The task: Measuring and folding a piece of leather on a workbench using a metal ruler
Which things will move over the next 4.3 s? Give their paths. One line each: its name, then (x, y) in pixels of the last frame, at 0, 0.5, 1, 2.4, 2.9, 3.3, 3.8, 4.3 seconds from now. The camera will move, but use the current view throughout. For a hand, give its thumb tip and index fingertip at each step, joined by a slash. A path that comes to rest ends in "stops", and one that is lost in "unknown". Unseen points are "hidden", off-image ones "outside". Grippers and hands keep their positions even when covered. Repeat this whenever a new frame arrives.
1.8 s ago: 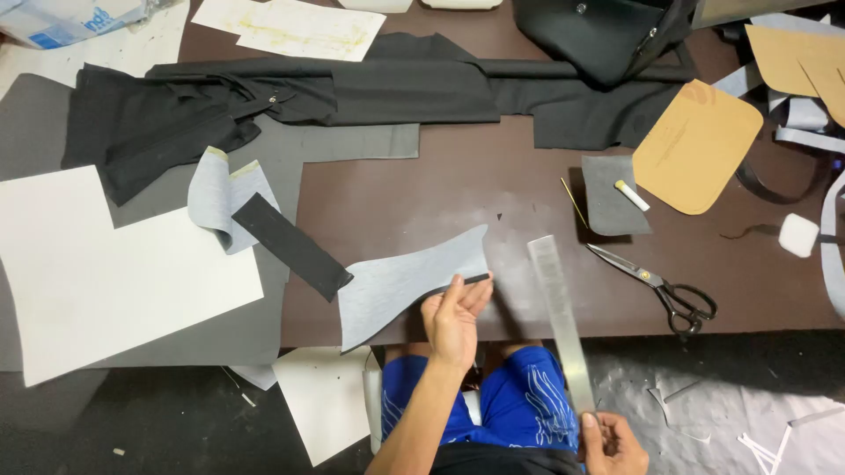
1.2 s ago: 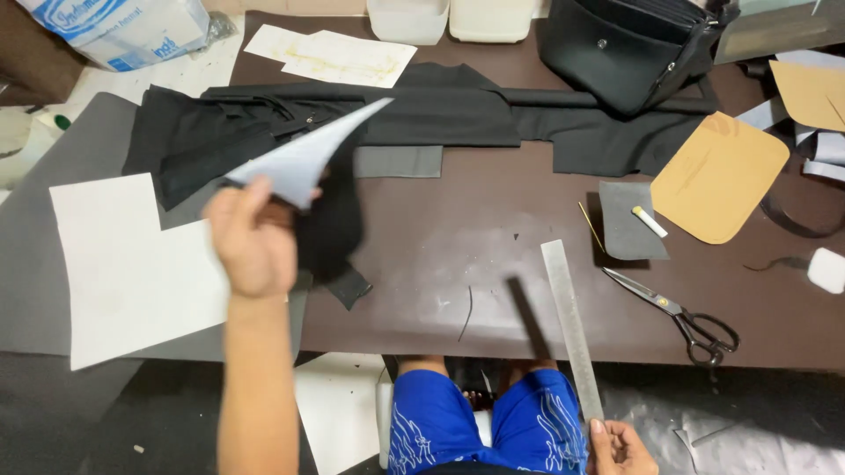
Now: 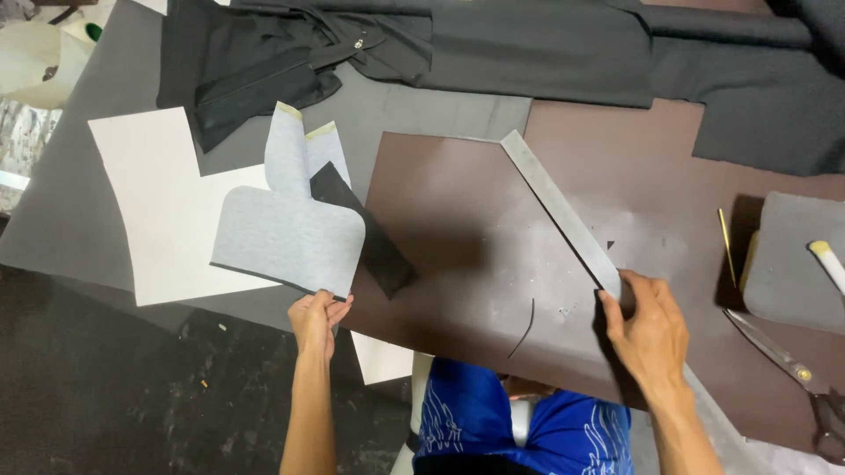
long metal ruler: (618, 290) (625, 282) (654, 289) (653, 329) stops
grey-backed leather panel with black folded edge: (291, 241) (301, 240) (305, 229) (541, 457) (513, 474) outside outside outside
left hand: (330, 295)/(327, 305) (329, 307)/(315, 308) (330, 302)/(312, 301) (518, 412)/(532, 393) (524, 443)/(526, 420) (553, 457)/(562, 461) (538, 439)/(540, 433) (532, 432)/(534, 435)
right hand: (604, 297)/(623, 273) (611, 277)/(625, 253) (629, 287)/(653, 260) (579, 447)/(582, 397) (556, 436)/(554, 426) (568, 445)/(560, 432) (551, 449)/(544, 438) (550, 450)/(543, 438)

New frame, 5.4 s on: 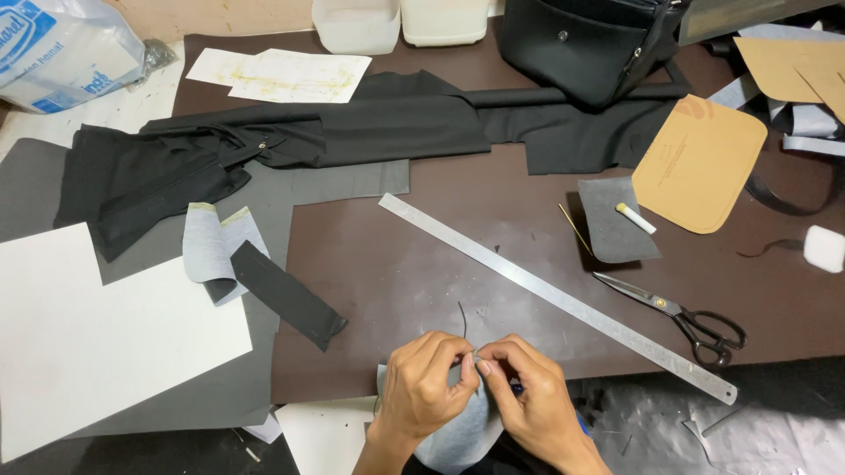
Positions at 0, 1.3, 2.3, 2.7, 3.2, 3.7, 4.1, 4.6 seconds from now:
grey-backed leather panel with black folded edge: (466, 425) (440, 276) (414, 283) stops
left hand: (466, 349)/(464, 358) (348, 288)/(354, 262) (446, 339)/(421, 305) (486, 326)/(451, 289) (481, 323)/(452, 289) (477, 320)/(455, 286) stops
right hand: (485, 363)/(480, 365) (495, 224)/(497, 216) (490, 337)/(499, 322) (491, 332)/(492, 316) (496, 326)/(500, 305) (491, 324)/(488, 310) stops

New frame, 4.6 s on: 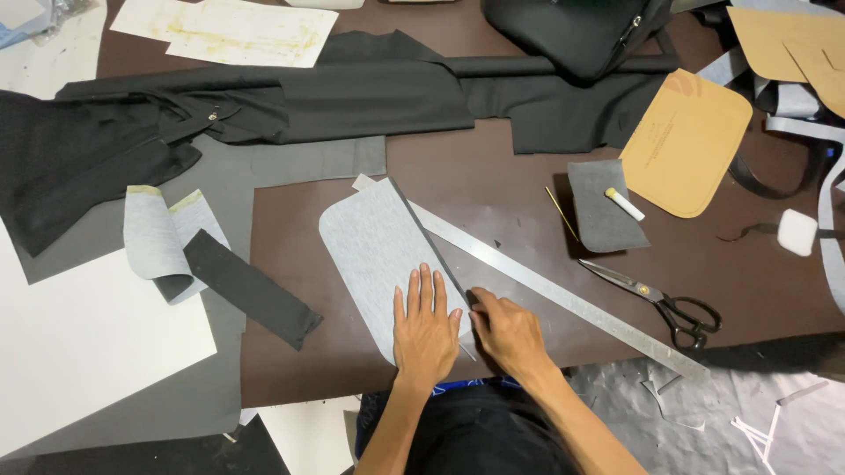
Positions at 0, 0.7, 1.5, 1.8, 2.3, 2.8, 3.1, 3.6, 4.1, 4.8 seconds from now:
grey-backed leather panel with black folded edge: (393, 272) (391, 271) (391, 272) (391, 272) (390, 272) (390, 272) (391, 272) (391, 271) (400, 271) (419, 280)
left hand: (460, 310)/(439, 276) (462, 310)/(438, 274) (460, 310)/(437, 275) (460, 310)/(436, 275) (455, 313)/(436, 276) (456, 313)/(436, 275) (456, 314)/(436, 276) (456, 317)/(438, 279) (483, 354)/(451, 294) (442, 340)/(436, 333)
right hand: (475, 314)/(474, 292) (469, 314)/(473, 293) (474, 308)/(469, 295) (475, 303)/(474, 294) (474, 301)/(475, 295) (470, 307)/(468, 295) (472, 300)/(471, 295) (470, 320)/(477, 302) (474, 320)/(477, 330) (452, 337)/(453, 333)

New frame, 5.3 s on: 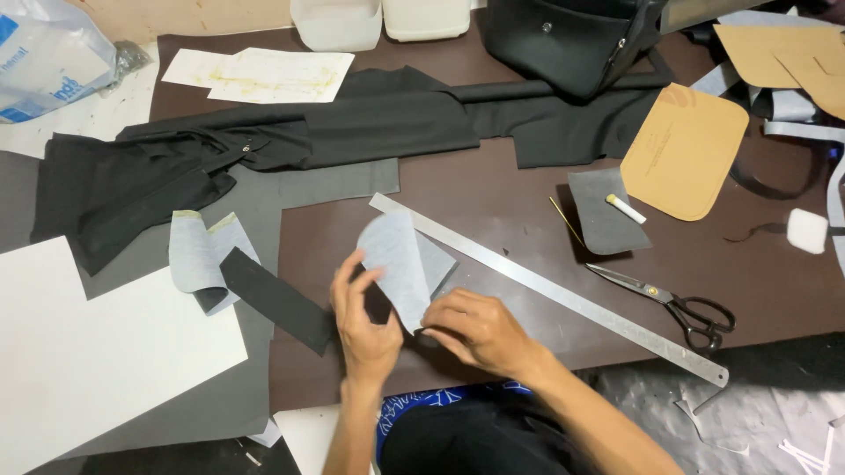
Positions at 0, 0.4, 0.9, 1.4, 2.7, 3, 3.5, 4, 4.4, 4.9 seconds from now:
grey-backed leather panel with black folded edge: (405, 267) (400, 280) (399, 293) (466, 339) (483, 351) stops
left hand: (392, 290)/(382, 274) (418, 324)/(407, 334) (433, 328)/(430, 371) (391, 296)/(366, 272) (457, 320)/(463, 305) (459, 323)/(465, 306) (460, 323)/(469, 305) (459, 331)/(467, 313) stops
right hand: (424, 327)/(419, 326) (425, 334)/(427, 335) (447, 326)/(448, 321) (529, 351)/(529, 357) (465, 307)/(465, 300) (469, 307)/(467, 305) (470, 311)/(469, 307) (481, 305)/(481, 311) (471, 312)/(465, 311) (466, 316)/(463, 312)

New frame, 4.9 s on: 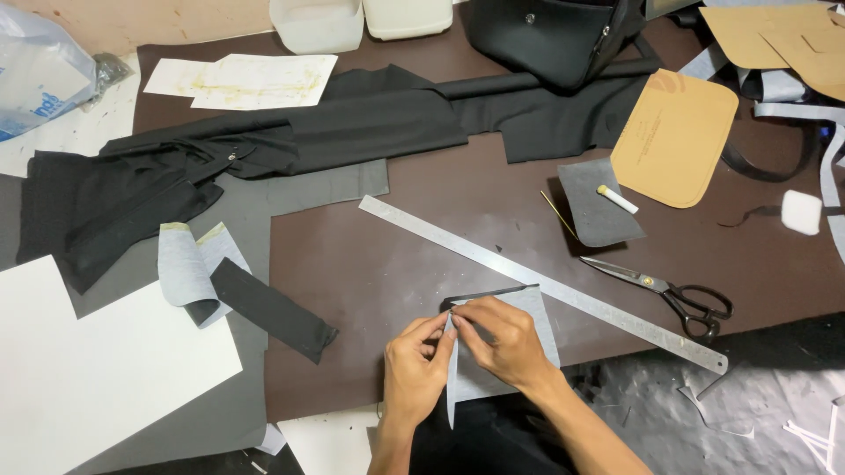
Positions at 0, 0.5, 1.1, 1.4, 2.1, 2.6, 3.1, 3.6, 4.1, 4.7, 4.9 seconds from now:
grey-backed leather panel with black folded edge: (478, 359) (465, 360) (419, 267) (467, 281) stops
left hand: (452, 332)/(455, 314) (418, 323)/(423, 308) (375, 255)/(343, 213) (434, 336)/(409, 317) (439, 352)/(422, 336) (428, 352)/(419, 337) (432, 348)/(423, 332) (426, 349)/(421, 324) (424, 349)/(419, 335) (427, 343)/(423, 325) (429, 350)/(423, 327)
right hand: (458, 318)/(454, 313) (452, 317)/(449, 308) (433, 257)/(436, 244) (543, 243)/(503, 195) (450, 347)/(441, 332) (448, 352)/(442, 343) stops

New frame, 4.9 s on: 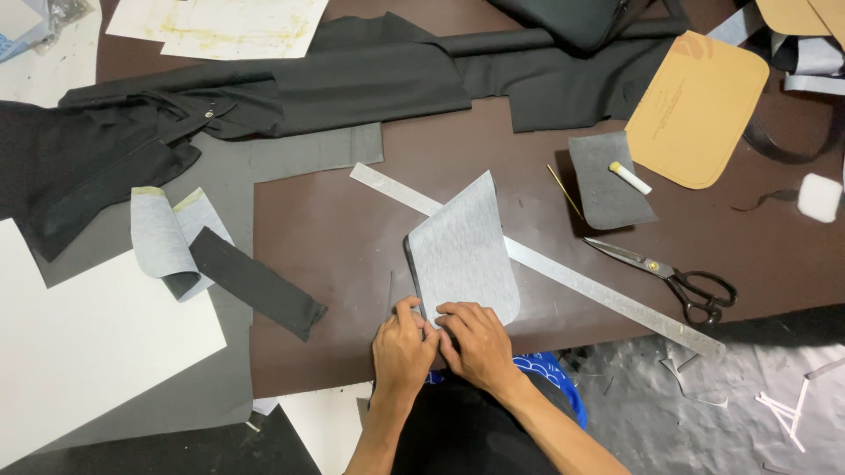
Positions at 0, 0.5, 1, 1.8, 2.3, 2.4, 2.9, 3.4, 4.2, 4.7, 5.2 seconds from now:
thin leather offcut strip: (391, 292) (312, 312) stops
left hand: (422, 328)/(417, 305) (393, 322)/(378, 315) (420, 326)/(415, 306) (427, 323)/(412, 296) (416, 318)/(412, 300) (407, 320)/(404, 306) (426, 321)/(415, 299) (418, 309)/(422, 305) (424, 315)/(414, 292) (419, 311)/(420, 306) (427, 310)/(413, 291)

